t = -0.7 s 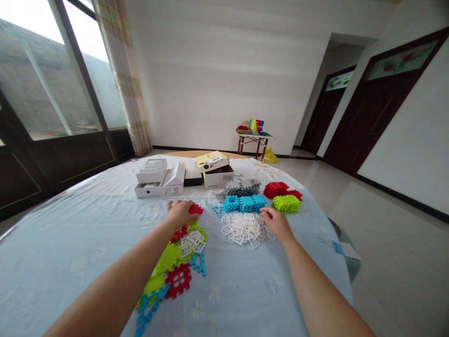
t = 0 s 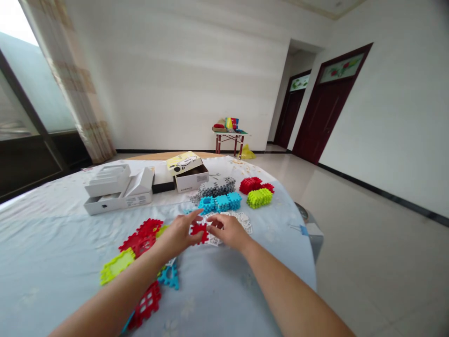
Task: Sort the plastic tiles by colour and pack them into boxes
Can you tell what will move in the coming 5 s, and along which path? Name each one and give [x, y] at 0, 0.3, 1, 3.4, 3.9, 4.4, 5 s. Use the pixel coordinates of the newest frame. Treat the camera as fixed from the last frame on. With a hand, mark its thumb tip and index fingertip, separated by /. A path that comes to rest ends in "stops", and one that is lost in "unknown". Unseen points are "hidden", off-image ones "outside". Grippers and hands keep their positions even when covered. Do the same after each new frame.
small solid red tile: [199, 231] [193, 239] [190, 237] [271, 187] [266, 184] [264, 186] hidden
left hand: [200, 233]/[204, 211] [191, 217]/[193, 206] [119, 226]/[117, 224] unknown
right hand: [207, 229]/[206, 223] [208, 231]/[206, 225] [189, 246]/[192, 229] [276, 191]/[277, 190] [273, 182]/[272, 181] unknown

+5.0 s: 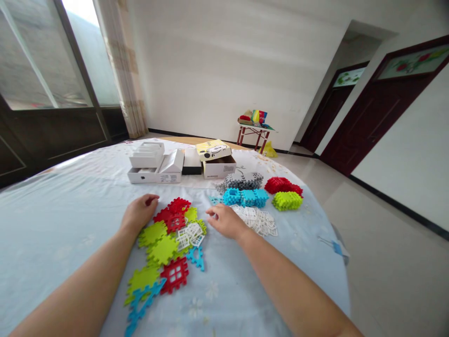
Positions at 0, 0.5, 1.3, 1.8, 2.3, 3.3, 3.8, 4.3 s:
small green frame tile: [201, 227] [201, 217] [211, 218] [293, 190] [294, 195] hidden hidden hidden
white lattice tile: hidden hidden [188, 223] [188, 223] [188, 223] [195, 226] [237, 213] hidden
left hand: [157, 201]/[158, 199] [157, 200]/[159, 200] [158, 201]/[158, 199] [157, 200]/[157, 199] [158, 200]/[157, 199] [169, 203]/[172, 203] [168, 203]/[170, 201] [196, 217]/[193, 219]
right hand: [209, 218]/[206, 214] [205, 222]/[207, 217] [213, 232]/[212, 212] [288, 194]/[296, 189] [292, 193]/[296, 190] [189, 233]/[184, 221] [239, 210]/[235, 207] [267, 208]/[263, 205]

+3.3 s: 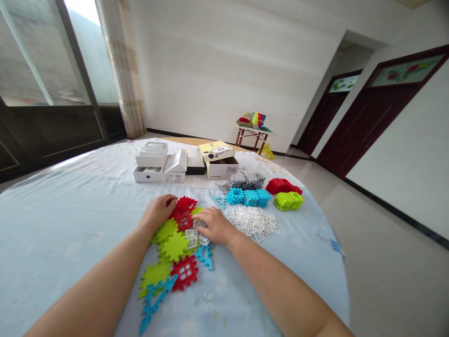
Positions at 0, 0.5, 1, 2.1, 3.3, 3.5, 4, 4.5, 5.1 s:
white lattice tile: [199, 225] [241, 212] hidden hidden hidden hidden hidden hidden hidden
white lattice tile: [191, 235] [191, 235] [191, 235] [235, 209] hidden hidden hidden hidden hidden
white lattice tile: [191, 243] [191, 243] [191, 243] [191, 243] [191, 243] [191, 243] [191, 243] [192, 247] [205, 223]
left hand: [176, 202]/[178, 202] [175, 201]/[176, 200] [203, 215]/[200, 217] [237, 210]/[235, 209] [198, 227]/[195, 228] [203, 221]/[197, 224] [214, 215]/[212, 210] [193, 249]/[192, 241] [208, 225]/[198, 227]
right hand: [196, 230]/[191, 219] [245, 209]/[240, 206] [270, 207]/[266, 205] [273, 206]/[268, 204] [270, 210]/[266, 207] stops

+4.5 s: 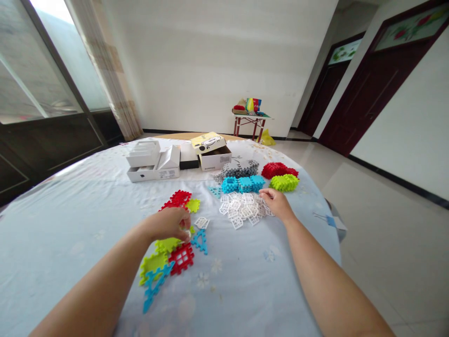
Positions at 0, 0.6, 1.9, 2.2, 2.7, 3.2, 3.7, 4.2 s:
small solid green tile: [194, 205] [194, 205] [194, 205] [194, 205] [188, 211] [195, 220] [201, 217] [277, 173]
white lattice tile: [187, 236] [196, 213] hidden hidden hidden hidden hidden hidden
left hand: [187, 238]/[187, 231] [198, 215]/[190, 217] [180, 195]/[180, 193] [162, 190]/[163, 191] stops
right hand: [263, 195]/[259, 193] [263, 194]/[259, 193] [257, 196]/[254, 194] [226, 207]/[221, 206] [201, 212]/[199, 212] [206, 211]/[204, 212] [201, 227]/[201, 210] [272, 177]/[278, 172]

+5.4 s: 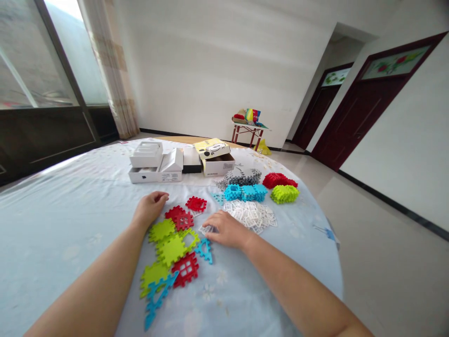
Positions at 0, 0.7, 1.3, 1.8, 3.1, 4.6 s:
small red frame tile: [196, 204] [196, 204] [196, 204] [196, 204] [196, 204] [226, 183]
white arched lattice tile: [206, 229] [229, 214] hidden hidden hidden hidden
white square lattice tile: hidden [203, 233] [203, 232] [246, 208] hidden hidden
right hand: [205, 238]/[201, 231] [228, 207]/[224, 208] [210, 237]/[201, 235] [246, 203]/[242, 194] [229, 219]/[225, 216] [234, 186]/[231, 184]

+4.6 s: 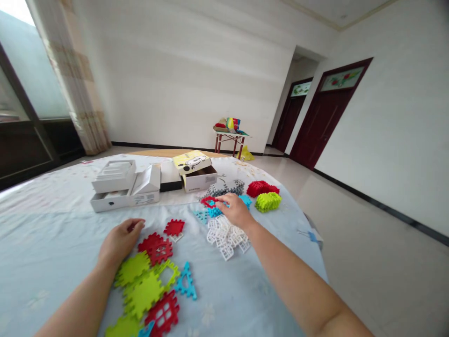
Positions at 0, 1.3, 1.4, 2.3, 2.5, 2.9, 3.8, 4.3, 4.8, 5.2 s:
small solid red tile: [174, 227] [174, 227] [174, 227] [186, 235] [187, 236] [189, 225] [263, 180] hidden hidden hidden
large solid green tile: [144, 293] [144, 293] [144, 293] [144, 293] [144, 293] [144, 293] [144, 293] [144, 293] [144, 293] [136, 297]
left hand: [143, 224]/[144, 224] [143, 225]/[144, 225] [144, 225]/[144, 225] [144, 225]/[145, 225] [144, 225]/[145, 225] [144, 224]/[144, 224] [141, 225]/[141, 226] [144, 225]/[144, 225] [136, 222]/[139, 222] [128, 219]/[133, 219]
right hand: [217, 204]/[214, 202] [239, 187]/[235, 186] [221, 198]/[217, 196] [190, 225]/[187, 226] [189, 233]/[188, 223] [191, 237]/[191, 220] [261, 182]/[266, 181] [253, 183]/[253, 180] [157, 250]/[154, 240] [115, 335]/[112, 292]

